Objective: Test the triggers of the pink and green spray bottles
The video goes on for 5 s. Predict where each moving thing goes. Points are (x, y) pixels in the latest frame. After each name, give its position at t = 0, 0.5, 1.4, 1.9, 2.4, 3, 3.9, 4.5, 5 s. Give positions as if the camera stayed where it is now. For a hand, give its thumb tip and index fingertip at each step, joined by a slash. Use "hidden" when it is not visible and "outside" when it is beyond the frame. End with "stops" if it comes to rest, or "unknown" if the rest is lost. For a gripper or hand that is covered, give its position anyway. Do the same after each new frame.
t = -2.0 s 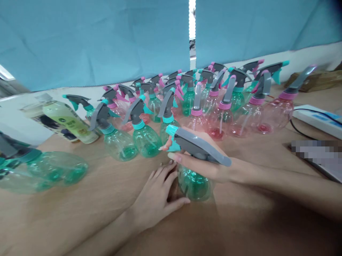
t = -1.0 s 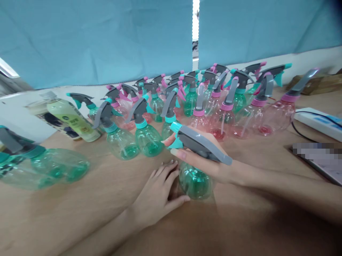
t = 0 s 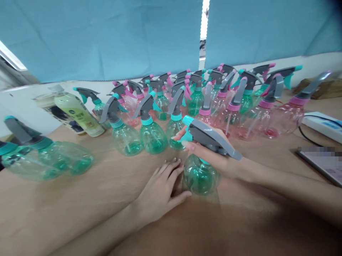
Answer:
green spray bottle: (201, 165) (202, 164) (202, 163) (202, 163) (202, 163) (204, 163) (202, 163) (204, 166) (179, 174)
left hand: (190, 195)/(185, 170) (189, 192)/(184, 167) (188, 189)/(183, 167) (187, 189)/(183, 167) (187, 189)/(183, 167) (188, 189)/(183, 166) (187, 188)/(183, 166) (187, 188)/(183, 167) (181, 203)/(169, 166)
right hand: (185, 147)/(185, 143) (186, 143)/(194, 148) (186, 145)/(185, 141) (185, 145)/(184, 140) (186, 143)/(187, 143) (187, 140)/(200, 150) (185, 145)/(185, 142) (185, 145)/(201, 153) (158, 154)/(159, 146)

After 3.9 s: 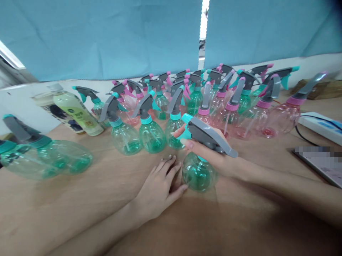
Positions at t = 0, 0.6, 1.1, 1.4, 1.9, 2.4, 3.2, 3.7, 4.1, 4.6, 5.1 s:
green spray bottle: (200, 161) (202, 164) (178, 172) (116, 198) (85, 167) (94, 146) (91, 144) stops
green spray bottle: (123, 132) (123, 132) (123, 132) (123, 132) (123, 132) (123, 138) (153, 190) (206, 169) (206, 156) (209, 157) (210, 157)
left hand: (186, 186)/(182, 165) (185, 187)/(182, 166) (180, 201)/(168, 165) (130, 208)/(110, 183) (86, 179)/(72, 166) (95, 153)/(81, 146) (165, 236)/(155, 177) (215, 207)/(197, 158) (183, 191)/(178, 163) (181, 186)/(180, 164) (181, 185)/(180, 164)
right hand: (183, 144)/(183, 140) (183, 143)/(199, 152) (157, 152)/(158, 144) (54, 198)/(72, 172) (77, 164)/(97, 146) (103, 139)/(121, 127) (138, 218)/(148, 183) (193, 151)/(188, 143) (193, 134)/(192, 134) (195, 133)/(203, 141) (195, 134)/(198, 140)

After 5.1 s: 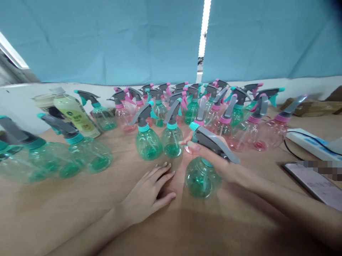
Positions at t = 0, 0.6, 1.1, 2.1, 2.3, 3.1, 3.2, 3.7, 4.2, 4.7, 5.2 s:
right hand: (190, 146)/(192, 151) (190, 146)/(187, 145) (191, 147)/(189, 146) (194, 147)/(196, 155) (192, 149)/(190, 149) (193, 150)/(190, 149) (193, 150)/(190, 150) (193, 148)/(199, 156) (194, 146)/(203, 158) (193, 151)/(191, 150) (193, 151)/(190, 148)

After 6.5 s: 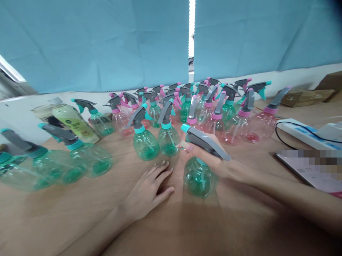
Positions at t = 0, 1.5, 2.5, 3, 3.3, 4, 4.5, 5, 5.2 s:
green spray bottle: (200, 168) (199, 168) (169, 173) (117, 182) (117, 164) (123, 149) (116, 151) stops
green spray bottle: (144, 139) (144, 139) (144, 139) (144, 139) (144, 139) (143, 140) (144, 166) (183, 190) (203, 187)
left hand: (172, 188)/(172, 170) (172, 188)/(172, 170) (166, 201)/(158, 173) (116, 197)/(105, 177) (112, 178)/(101, 160) (120, 161)/(104, 147) (116, 169)/(104, 151) (195, 226)/(181, 173) (215, 219)/(198, 164)
right hand: (184, 146)/(190, 153) (183, 144)/(198, 154) (146, 156)/(145, 151) (65, 190)/(80, 167) (129, 162)/(134, 153) (133, 146)/(149, 134) (136, 182)/(141, 156) (192, 221)/(178, 176) (193, 193)/(179, 156)

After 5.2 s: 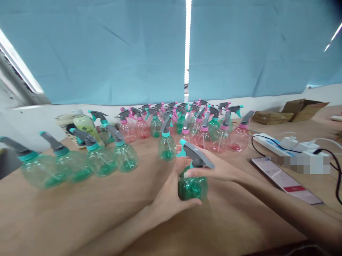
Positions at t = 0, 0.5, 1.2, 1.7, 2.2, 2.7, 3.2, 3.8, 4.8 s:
green spray bottle: (193, 178) (194, 170) (194, 163) stops
left hand: (202, 203)/(190, 163) (201, 197)/(189, 162) (184, 191)/(183, 175) (184, 191)/(183, 178) stops
right hand: (185, 176)/(177, 153) (183, 150)/(184, 154) (185, 147)/(184, 148) (185, 147)/(183, 147) (185, 147)/(188, 150) (186, 146)/(194, 153) (186, 147)/(185, 147) (187, 148)/(196, 153) (187, 148)/(185, 148)

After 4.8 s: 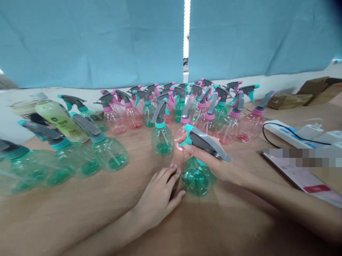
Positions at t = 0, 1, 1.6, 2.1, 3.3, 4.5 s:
green spray bottle: (198, 167) (199, 168) (199, 169) (199, 169) (201, 173) (134, 153)
left hand: (182, 192)/(181, 177) (182, 192)/(181, 174) (182, 193)/(181, 176) (182, 192)/(181, 177) (182, 191)/(181, 174) (117, 207)/(122, 189)
right hand: (186, 147)/(183, 146) (186, 144)/(200, 154) (185, 147)/(184, 147) (186, 148)/(185, 148) (183, 157)/(186, 154) (126, 153)/(137, 140)

